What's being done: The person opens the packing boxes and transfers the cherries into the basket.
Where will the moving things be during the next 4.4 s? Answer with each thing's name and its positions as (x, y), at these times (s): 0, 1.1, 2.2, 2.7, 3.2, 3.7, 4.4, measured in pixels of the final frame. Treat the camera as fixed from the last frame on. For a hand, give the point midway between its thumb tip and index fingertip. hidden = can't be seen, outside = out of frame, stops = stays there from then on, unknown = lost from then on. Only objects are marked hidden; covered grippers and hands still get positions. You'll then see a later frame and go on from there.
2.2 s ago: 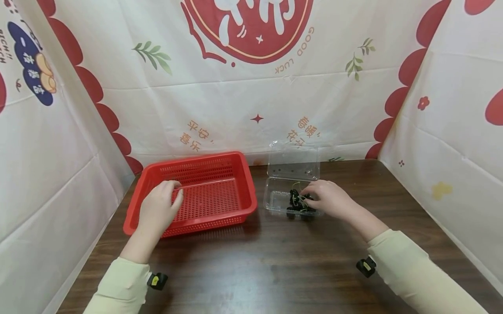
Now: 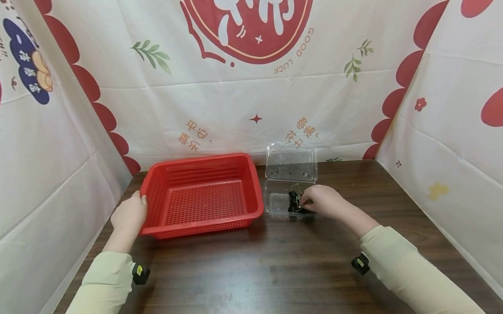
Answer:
red plastic basket: (202, 195) (213, 197) stops
bunch of dark cherries: (303, 205) (285, 180) (254, 175) (246, 181) (245, 182) (244, 188) (247, 194)
left hand: (149, 197) (161, 192) stops
right hand: (310, 206) (301, 177) (269, 169) (259, 175) (256, 177) (255, 182) (257, 187)

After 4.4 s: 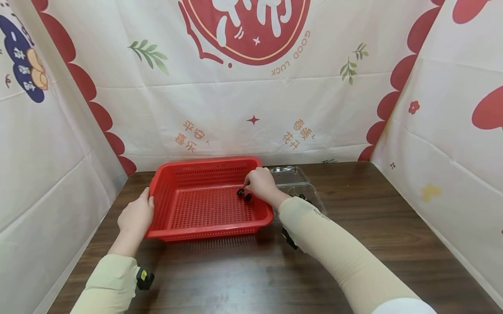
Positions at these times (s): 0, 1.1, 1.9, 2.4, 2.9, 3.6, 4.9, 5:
bunch of dark cherries: hidden hidden hidden hidden hidden (293, 204) (285, 188) (283, 187)
right hand: (254, 188) (253, 189) (259, 170) (279, 176) (289, 192) (303, 200) (295, 179) (293, 178)

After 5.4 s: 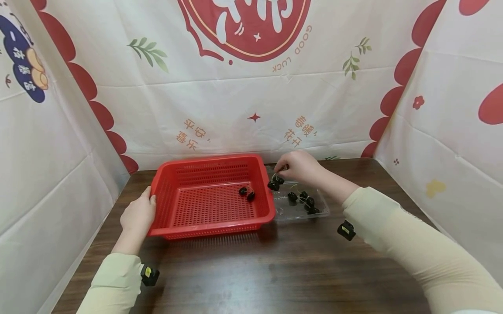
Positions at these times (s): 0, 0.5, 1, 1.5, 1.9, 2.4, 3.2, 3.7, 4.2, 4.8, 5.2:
bunch of dark cherries: (276, 183) (262, 185) (251, 191) (248, 194) (246, 193) (244, 194) (243, 198) stops
right hand: (284, 173) (270, 175) (258, 181) (254, 182) (252, 182) (250, 184) (248, 188) (249, 189) (252, 185) (264, 181) (276, 181)

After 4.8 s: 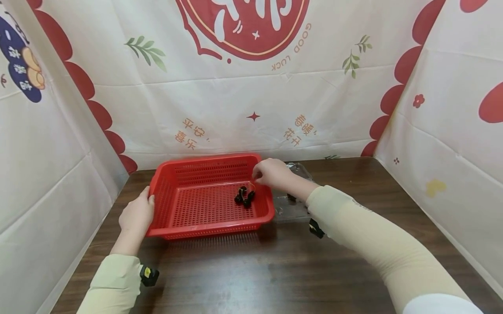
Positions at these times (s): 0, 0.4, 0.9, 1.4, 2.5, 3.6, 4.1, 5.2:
bunch of dark cherries: hidden (311, 207) (311, 207) (311, 207) (311, 207) (306, 199) (302, 194) (272, 176)
right hand: (263, 180) (276, 181) (297, 187) (311, 193) (311, 196) (321, 187) (320, 182) (288, 166)

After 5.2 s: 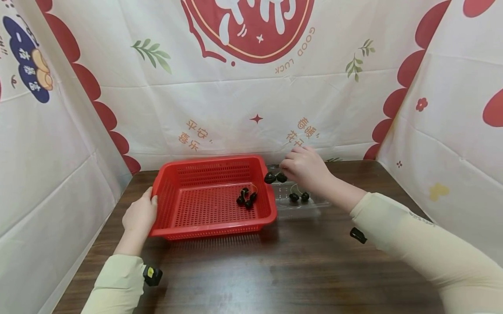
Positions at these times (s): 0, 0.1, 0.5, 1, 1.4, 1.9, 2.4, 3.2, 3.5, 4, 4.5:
bunch of dark cherries: (275, 178) (271, 178) (259, 184) (247, 194) (242, 199) (240, 203) (240, 207) (240, 208) stops
right hand: (290, 168) (287, 169) (275, 175) (261, 189) (257, 192) (253, 197) (254, 199) (256, 202) (255, 202) (248, 198) (258, 183)

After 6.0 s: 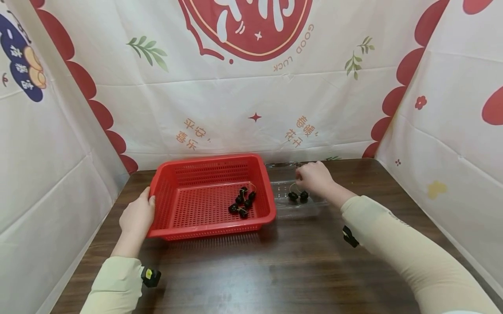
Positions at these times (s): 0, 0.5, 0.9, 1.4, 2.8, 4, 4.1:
bunch of dark cherries: (298, 196) (298, 196) (298, 197) (298, 197) (284, 179) (248, 181) (245, 183)
right hand: (308, 182) (305, 184) (303, 186) (303, 185) (297, 168) (255, 173) (252, 174)

